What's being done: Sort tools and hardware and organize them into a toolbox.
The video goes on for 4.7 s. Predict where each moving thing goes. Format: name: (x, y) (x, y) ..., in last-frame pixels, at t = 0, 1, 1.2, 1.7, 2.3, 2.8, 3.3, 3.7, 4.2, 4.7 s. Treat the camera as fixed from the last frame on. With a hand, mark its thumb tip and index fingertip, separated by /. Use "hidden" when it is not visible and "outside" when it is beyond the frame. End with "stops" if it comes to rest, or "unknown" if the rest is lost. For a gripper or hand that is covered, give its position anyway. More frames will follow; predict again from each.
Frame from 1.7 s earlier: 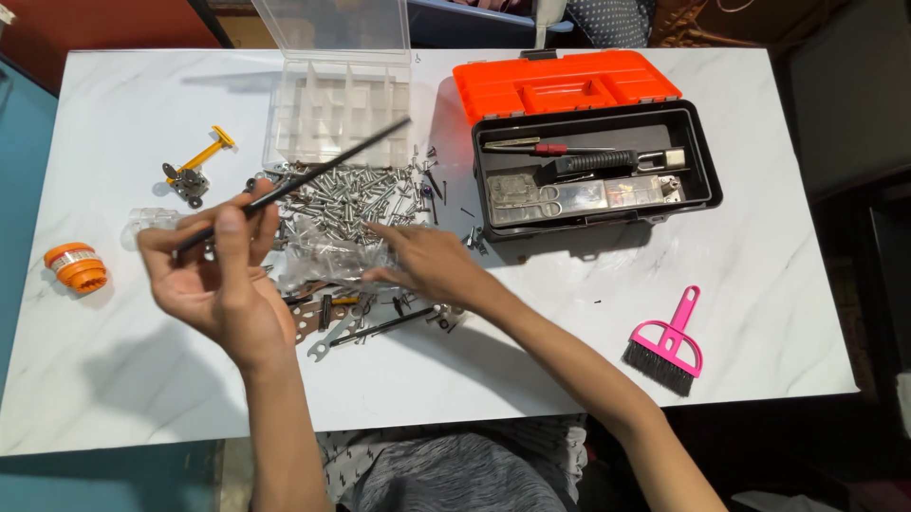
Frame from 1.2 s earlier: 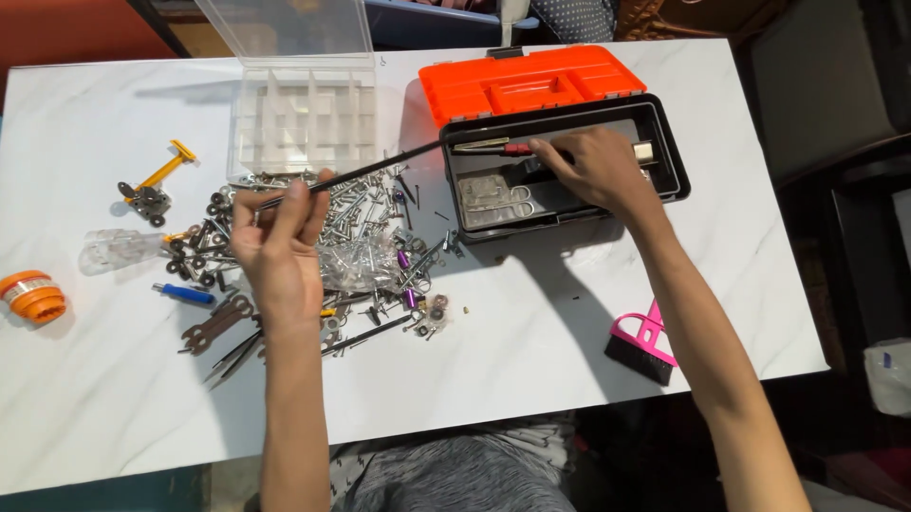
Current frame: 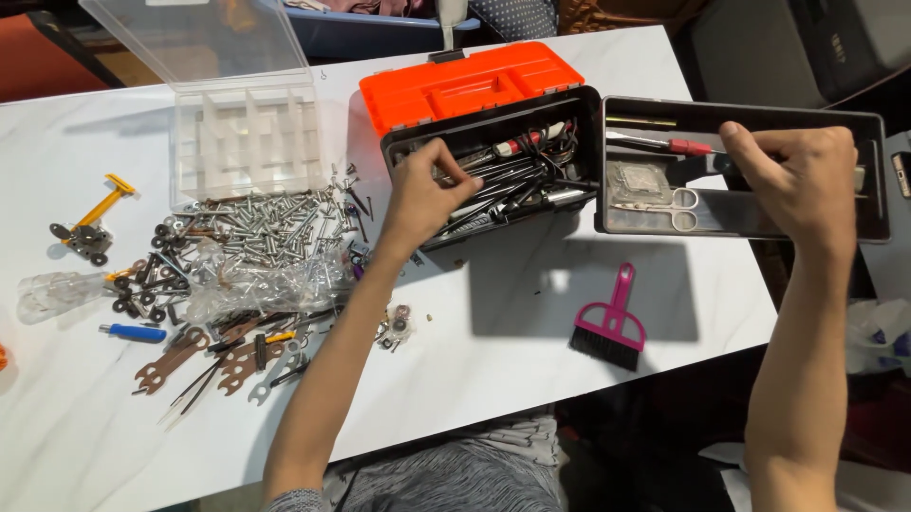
grey toolbox tray with handle: (743, 169) (529, 162) (506, 168) (500, 171) (490, 164) stops
clear plastic bag: (268, 284) (268, 284) (268, 284) (268, 284) (268, 284) (77, 373) (19, 420) outside (31, 414) (31, 414)
thin black pen-like tool: (292, 374) (292, 374) (292, 374) (292, 374) (292, 374) (292, 374) (292, 374) (292, 374) (298, 357) (407, 226)
left hand: (477, 173)/(452, 176) (378, 164)/(374, 147) (394, 196)/(374, 152) (412, 226)/(386, 162) (417, 208)/(369, 146) (284, 314)/(258, 281) (157, 359)/(147, 336) (121, 326)/(11, 303) (181, 379)/(150, 361) (213, 361)/(194, 344)
right hand: (732, 128)/(743, 163) (508, 127)/(523, 141) (482, 140)/(496, 152) (474, 149)/(495, 164) (596, 135)/(597, 90) (620, 133)/(608, 149) (366, 289)/(342, 273) (344, 284)/(333, 271) (337, 353)/(321, 337) (450, 224)/(420, 209)

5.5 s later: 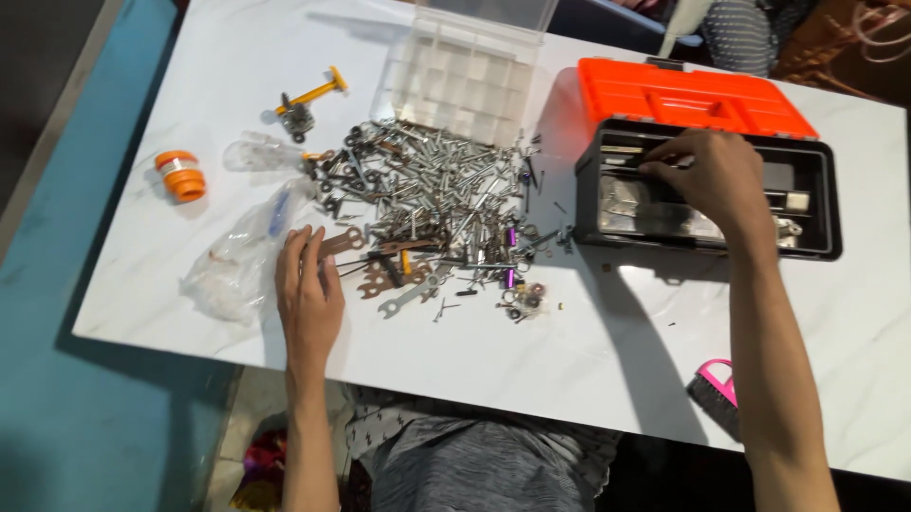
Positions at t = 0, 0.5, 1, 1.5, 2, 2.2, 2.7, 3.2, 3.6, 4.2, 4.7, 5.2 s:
brown flat wrench: (339, 243) (345, 248) (340, 253) (334, 251) (342, 254) (344, 253) (356, 257) (585, 209) (803, 164) (812, 171) (812, 171) hidden
brown flat wrench: hidden hidden (373, 276) (399, 277) (484, 260) (530, 280) (545, 293) (621, 298) (646, 309) (655, 322) (883, 220) (846, 172)
left hand: (329, 260)/(319, 231) (343, 262)/(334, 247) (340, 265)/(339, 250) (336, 259)/(332, 249) (340, 267)/(339, 247) (343, 264)/(340, 246) (361, 269)/(355, 249) (575, 226)/(594, 198) (784, 176)/(811, 166) (772, 185)/(802, 140) (771, 177)/(810, 108) (760, 162)/(801, 95)
right hand: (643, 174)/(652, 160) (477, 282)/(472, 259) (401, 279)/(408, 258) (413, 276)/(415, 265) (508, 250)/(499, 251) (549, 259)/(540, 251) (562, 304)/(557, 280) (636, 315)/(636, 303) (662, 327)/(658, 325) (671, 341)/(667, 338) (890, 251)/(893, 245) (858, 196)/(854, 186)

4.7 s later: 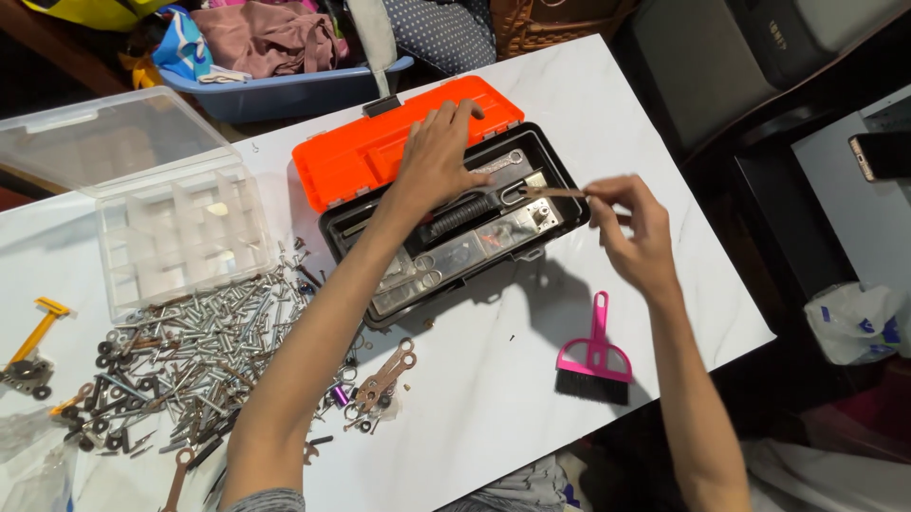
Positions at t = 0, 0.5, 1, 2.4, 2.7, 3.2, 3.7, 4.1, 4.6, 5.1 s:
brown flat wrench: (558, 192) (509, 167) (493, 179) (451, 223) (451, 223) (451, 223) hidden hidden hidden hidden
brown flat wrench: (384, 378) (384, 378) (384, 378) (384, 378) (378, 377) (464, 291) (491, 174) (488, 175) (476, 188) (476, 188)
left hand: (491, 175)/(476, 110) (466, 174)/(450, 111) (334, 370)/(321, 348) (299, 401)/(294, 385) (317, 400)/(309, 381) (366, 411)/(350, 388) (360, 397)/(356, 382) (362, 398)/(356, 380) (312, 402)/(317, 390) (319, 403)/(321, 392)
right hand: (593, 201)/(594, 194) (550, 165)/(542, 159) (515, 171)/(512, 160) (415, 323)/(378, 315) (386, 393)/(374, 380) (457, 306)/(442, 300) (505, 174)/(501, 166) (501, 172)/(498, 162) (410, 386)/(377, 368) (398, 384)/(395, 374)

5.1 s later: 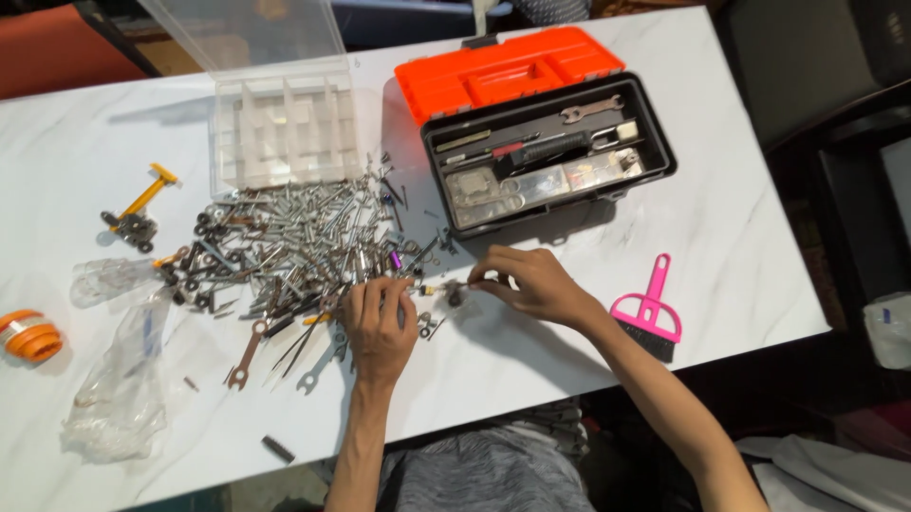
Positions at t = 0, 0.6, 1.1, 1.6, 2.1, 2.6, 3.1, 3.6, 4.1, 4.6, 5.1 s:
brown flat wrench: (481, 282) (586, 111) (582, 109) (589, 105) (589, 105) (589, 105) (589, 105) (589, 105) (589, 105) hidden hidden
brown flat wrench: (340, 324) (340, 324) (340, 324) (340, 324) (340, 324) (340, 324) (340, 324) (342, 311) (570, 207) (587, 109) (587, 110)
brown flat wrench: (248, 354) (248, 354) (248, 354) (248, 354) (248, 354) (248, 354) (239, 342) (240, 318) hidden hidden hidden
small clear packet of parts: (454, 296) (454, 296) (454, 296) (454, 296) (441, 289) (428, 291) (435, 289) stops
left hand: (401, 292)/(406, 281) (405, 294)/(409, 281) (403, 293)/(408, 279) (379, 290)/(382, 275) (387, 306)/(381, 295) (314, 316)/(292, 304) (242, 352)/(228, 356) (255, 318)/(248, 306) (257, 310)/(246, 295) (253, 313)/(236, 301) (254, 314)/(238, 300)
right hand: (479, 285)/(478, 275) (606, 103)/(604, 94) (595, 113)/(591, 103) (488, 292)/(462, 268) (441, 309)/(431, 291) (448, 306)/(433, 290) (408, 318)/(398, 303) (349, 321)/(331, 303) (572, 211)/(571, 193) (595, 102)/(596, 85) (608, 117)/(595, 103)

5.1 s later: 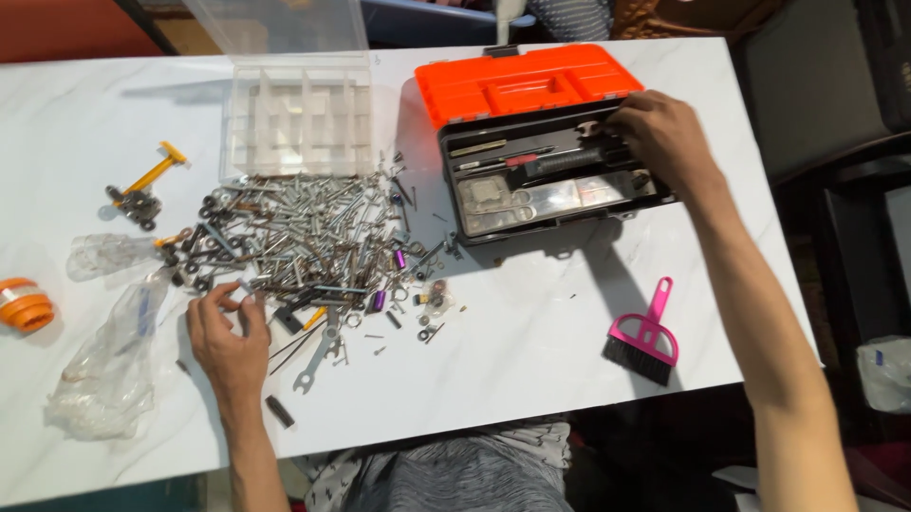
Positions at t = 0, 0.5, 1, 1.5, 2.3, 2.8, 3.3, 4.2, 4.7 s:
brown flat wrench: hidden hidden (253, 313) (251, 303) (341, 220) (615, 114) (620, 111) (619, 118) (621, 123)
left hand: (249, 302)/(235, 286) (243, 298)/(229, 286) (195, 312)/(168, 290) (187, 320)/(159, 294) (221, 316)/(196, 295) (238, 305)/(212, 285) (241, 304)/(211, 284) (240, 305)/(209, 287) (192, 346)/(210, 351)
right hand: (621, 138)/(609, 122) (507, 232)/(500, 201) (298, 305)/(261, 296) (265, 286)/(245, 292) (352, 240)/(344, 226) (634, 109)/(631, 102) (639, 114)/(636, 96) (641, 122)/(627, 109) (631, 122)/(640, 86)

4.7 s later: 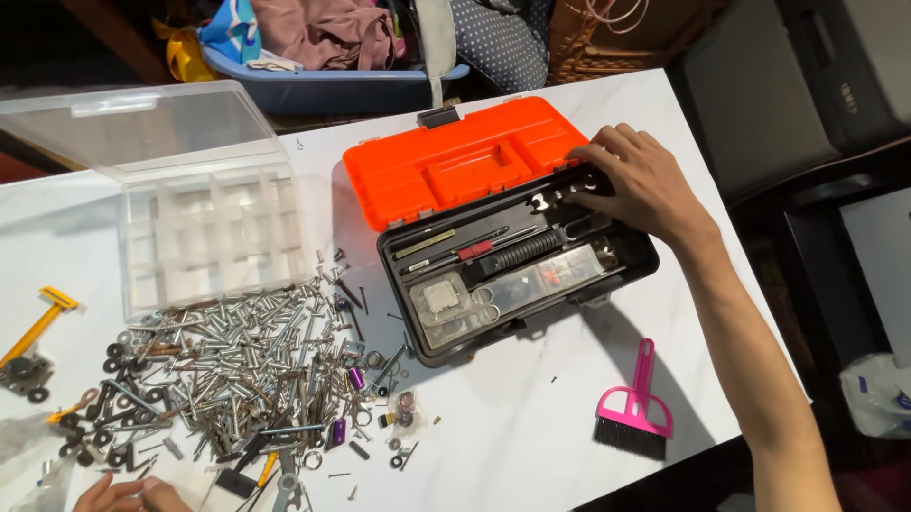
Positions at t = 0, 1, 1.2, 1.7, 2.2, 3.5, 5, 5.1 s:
silver flat wrench: (288, 491) (288, 491) (276, 494) (332, 407) (574, 261) (555, 200) hidden hidden
silver flat wrench: hidden hidden hidden (284, 445) (375, 380) (380, 357) (550, 199) (553, 199)
left hand: (124, 464)/(149, 463) (135, 471)/(92, 468) (135, 479)/(96, 472) (299, 472)/(268, 421) (390, 404)/(394, 378) (394, 379)/(389, 361) (279, 385)/(266, 366) (281, 385)/(270, 365)
right hand: (574, 193)/(578, 155) (289, 501)/(251, 490) (276, 492)/(263, 477) (333, 440)/(327, 428) (578, 279)/(561, 261) (576, 185)/(567, 170) (565, 209)/(542, 201) (560, 210)/(545, 199)

